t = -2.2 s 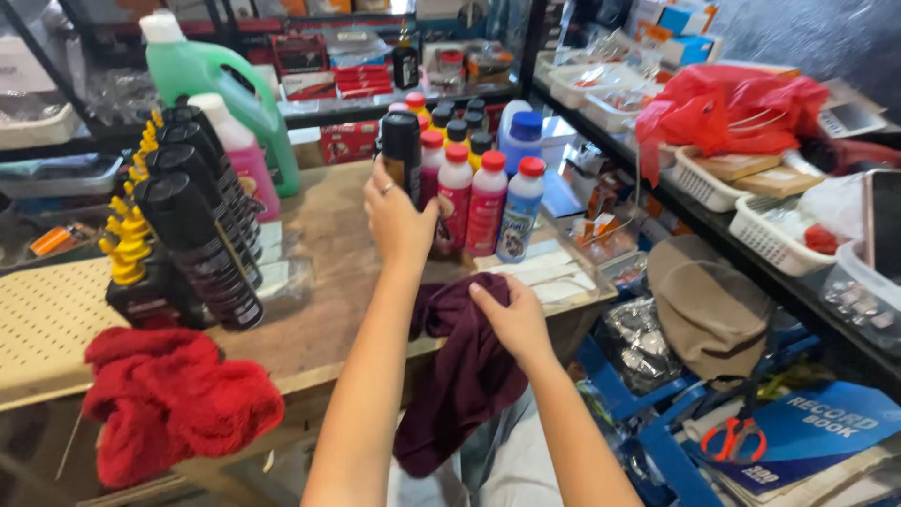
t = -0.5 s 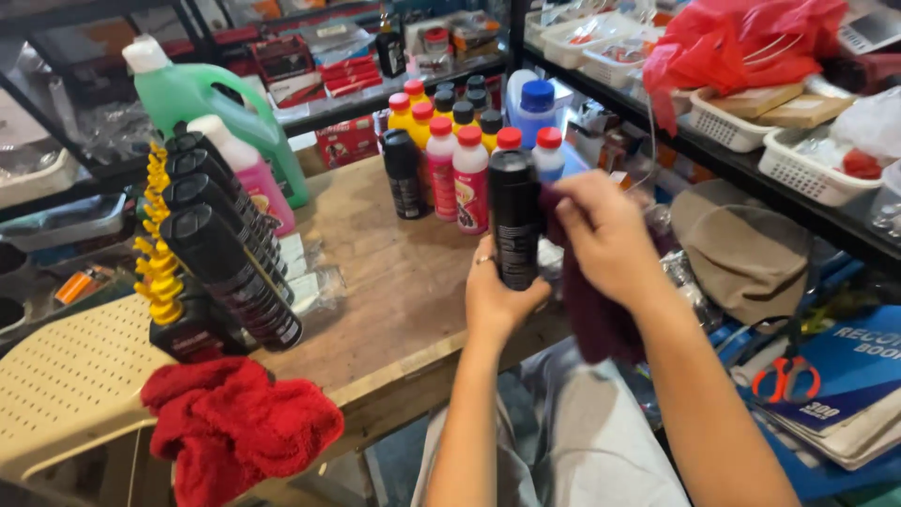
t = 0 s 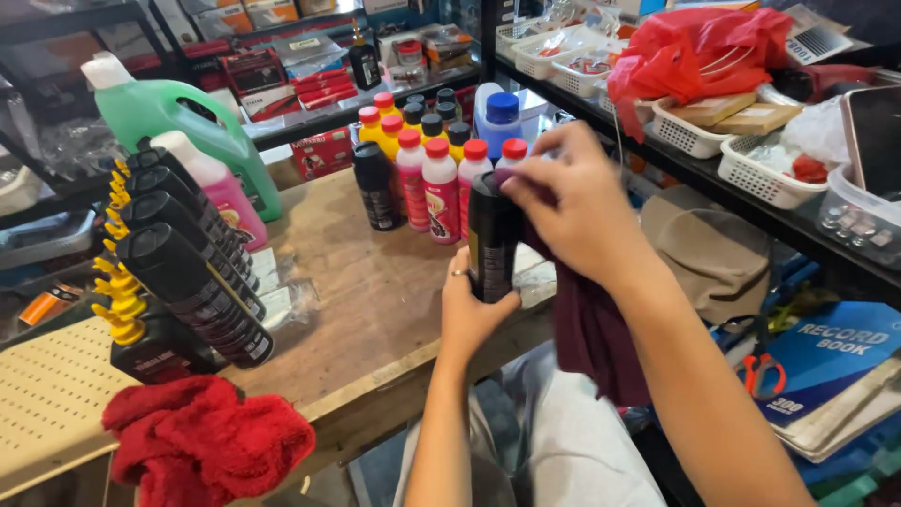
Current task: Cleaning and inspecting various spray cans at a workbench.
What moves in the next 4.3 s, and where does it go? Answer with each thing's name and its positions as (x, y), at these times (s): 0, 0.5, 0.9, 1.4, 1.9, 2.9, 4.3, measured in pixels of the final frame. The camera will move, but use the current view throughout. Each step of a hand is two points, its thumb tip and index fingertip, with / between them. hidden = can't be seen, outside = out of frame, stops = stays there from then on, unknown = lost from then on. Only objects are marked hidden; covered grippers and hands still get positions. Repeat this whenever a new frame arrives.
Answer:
maroon cloth: (588, 310) (545, 303) (534, 309) (537, 302) stops
right hand: (517, 181)/(521, 160) (485, 223)/(500, 165) (487, 217)/(519, 186) (496, 219)/(470, 172) (502, 224)/(492, 194) (498, 218)/(506, 189) (479, 214)/(471, 170)

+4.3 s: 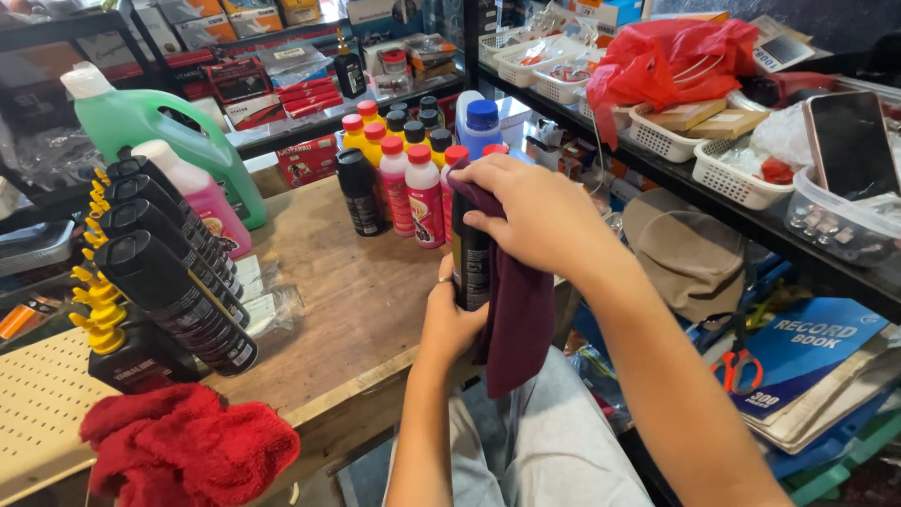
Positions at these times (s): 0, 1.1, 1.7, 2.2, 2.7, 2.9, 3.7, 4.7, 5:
tall black spray can with gold label: (472, 251) (463, 253) (468, 258) (463, 258) (464, 262) (469, 255) (484, 269) (478, 251) (477, 246)
maroon cloth: (518, 296) (497, 323) (503, 308) (497, 315) (492, 307) (496, 307) (502, 311) (503, 318) (494, 323)
left hand: (502, 295)/(473, 250) (500, 292)/(470, 249) (503, 291)/(471, 246) (499, 289)/(471, 247) (501, 289)/(471, 248) (504, 292)/(471, 252) (497, 320)/(485, 258) (484, 292)/(474, 260) (476, 285)/(475, 256)
right hand: (466, 215)/(458, 172) (470, 237)/(458, 193) (457, 237)/(451, 168) (454, 235)/(455, 175) (463, 238)/(466, 200) (483, 235)/(471, 197) (476, 272)/(459, 199) (474, 255)/(496, 185) (470, 253)/(496, 187)

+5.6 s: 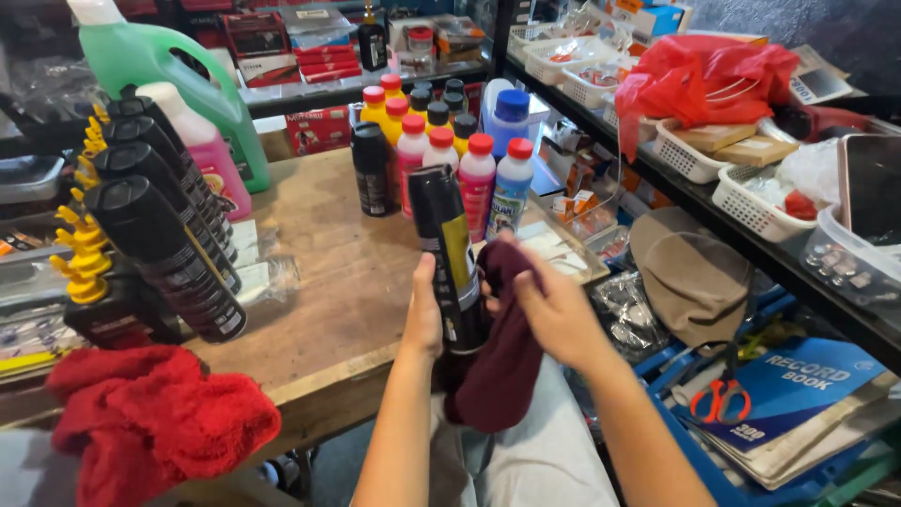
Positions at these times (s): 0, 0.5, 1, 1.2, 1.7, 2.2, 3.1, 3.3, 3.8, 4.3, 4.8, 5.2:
tall black spray can with gold label: (450, 261) (491, 292) (496, 291) (484, 285) (481, 256) (482, 262) (481, 240) (487, 243) (492, 238) (493, 246) stops
maroon cloth: (504, 345) (549, 322) (539, 318) (507, 300) (481, 324) (485, 346) (670, 255) (577, 269) (504, 339) (525, 312) (543, 307) (537, 314)
left hand: (424, 253)/(473, 265) (500, 288)/(512, 306) (502, 299)/(504, 300) (486, 293)/(494, 286) (475, 275)/(479, 300) (471, 270)/(484, 295) (508, 273)/(450, 246) (513, 281)/(471, 236) (481, 271)/(472, 240) (518, 303)/(471, 240) stops
right hand: (516, 276)/(511, 248) (468, 207)/(469, 178) (501, 226)/(491, 224) (506, 205)/(489, 193) (522, 220)/(515, 192) (527, 265)/(515, 269) (634, 298)/(648, 221) (522, 249)/(564, 189) (496, 277)/(549, 228) (529, 231)/(541, 183) (522, 230)/(526, 161) (538, 232)/(515, 173)

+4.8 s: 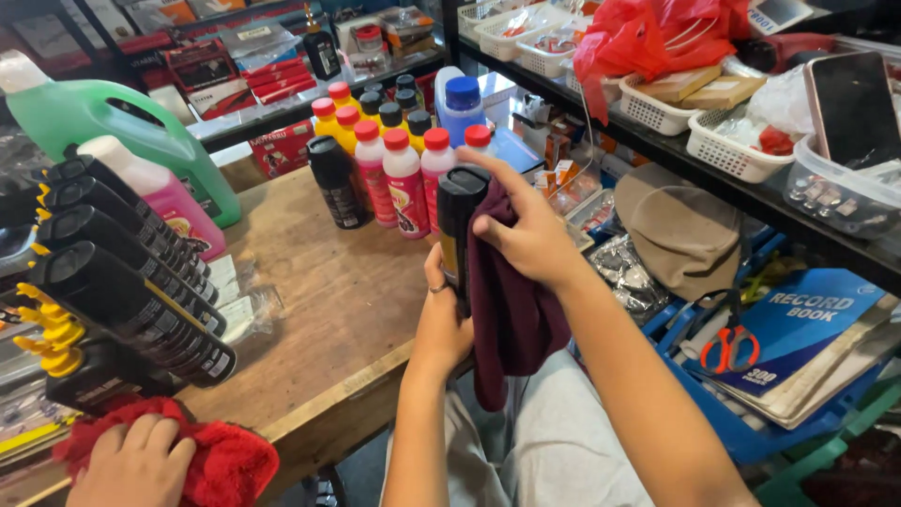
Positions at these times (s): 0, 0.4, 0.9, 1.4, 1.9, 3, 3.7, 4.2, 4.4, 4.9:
tall black spray can with gold label: (456, 242) (461, 246) (461, 248) (457, 240) (451, 243) (440, 256) (415, 257) (373, 344) (409, 357) (376, 302)
maroon cloth: (510, 299) (504, 307) (504, 316) (491, 345) (494, 357) (487, 355) (466, 356) (470, 354) (472, 349) (478, 351)
left hand: (494, 299)/(440, 238) (492, 299)/(439, 241) (492, 302)/(442, 243) (475, 283)/(439, 240) (456, 286)/(432, 269) (458, 239)/(445, 174) (395, 221)/(391, 189) (297, 398)/(332, 325) (372, 453)/(389, 354) (288, 310)/(336, 257)
right hand: (471, 225)/(467, 151) (487, 224)/(459, 166) (466, 253)/(465, 171) (435, 283)/(452, 248) (437, 274)/(469, 221) (440, 306)/(441, 251) (428, 244)/(432, 191) (425, 290)/(411, 273) (430, 272)/(417, 281) (433, 267)/(427, 283)

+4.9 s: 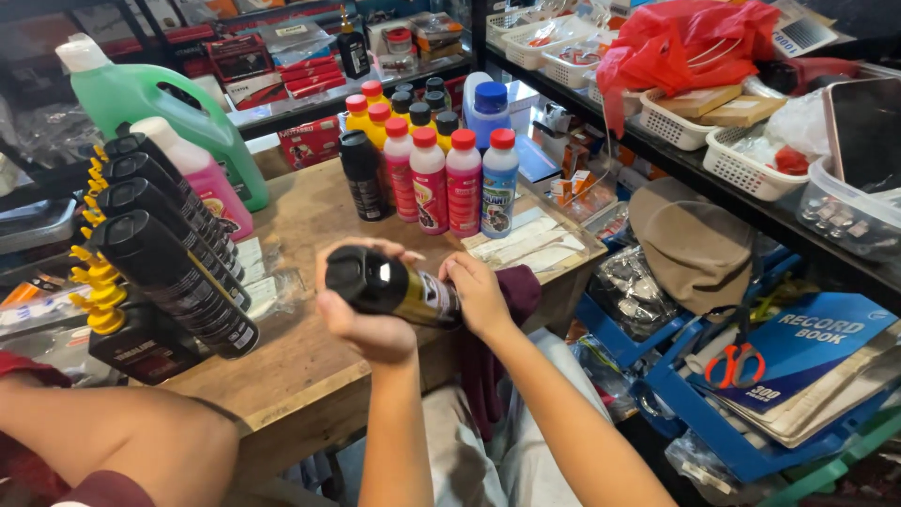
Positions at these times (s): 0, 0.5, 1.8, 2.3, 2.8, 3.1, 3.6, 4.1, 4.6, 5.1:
tall black spray can with gold label: (398, 290) (450, 264) (167, 332) (174, 332) (165, 329) stops
maroon cloth: (489, 349) (485, 355) (474, 342) (475, 341) (474, 341) (470, 341) (473, 341) (472, 345) (475, 346) (475, 337)
left hand: (317, 291)/(362, 245) (482, 292)/(437, 236) (235, 320)/(144, 351) (243, 351)/(167, 347) (247, 347)/(195, 343) (239, 345)/(181, 343) (235, 346)/(170, 340) (270, 349)/(121, 367) (285, 374)/(219, 389) (368, 211)/(319, 176)
right hand: (450, 264)/(443, 279) (460, 256)/(442, 259) (432, 263)/(433, 279) (432, 265)/(433, 280) (433, 268)/(434, 282) (431, 267)/(432, 283) (431, 267)/(432, 283) (432, 267)/(433, 283) (432, 268)/(433, 283) (422, 277)/(427, 284)

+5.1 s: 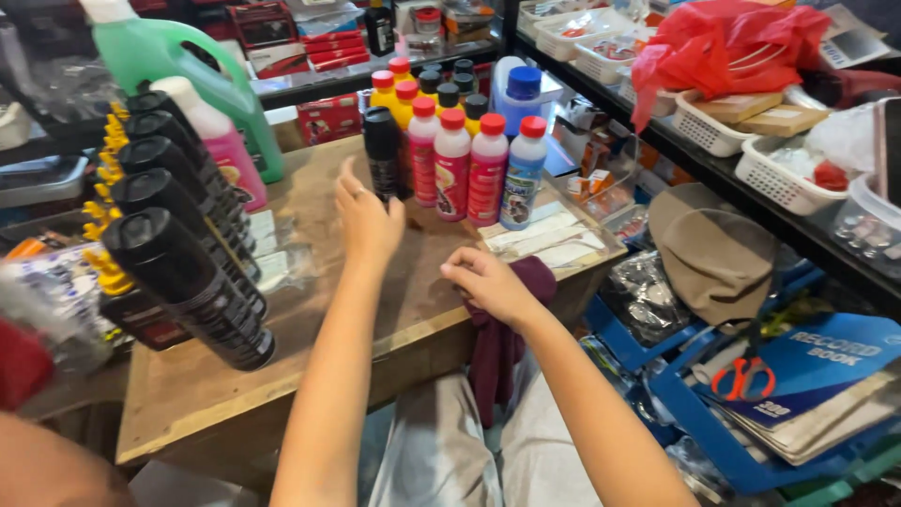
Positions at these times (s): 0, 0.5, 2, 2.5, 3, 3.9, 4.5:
maroon cloth: (497, 335) (485, 342) (510, 333) (516, 319) (509, 320) (519, 337) (505, 333)
short black spray can: (386, 155) (383, 171) (471, 266) (479, 262) (476, 261) (474, 270) (477, 269)
left hand: (395, 198)/(349, 157) (399, 197)/(364, 171) (507, 284)/(490, 243) (509, 286)/(491, 237) (511, 285)/(490, 241) (509, 293)/(494, 252) (504, 292)/(492, 255)
right hand: (448, 269)/(451, 277) (447, 301)/(440, 266) (470, 237)/(471, 216) (487, 256)/(487, 210) (473, 258)/(497, 224) (490, 271)/(480, 215) (479, 272)/(503, 247)

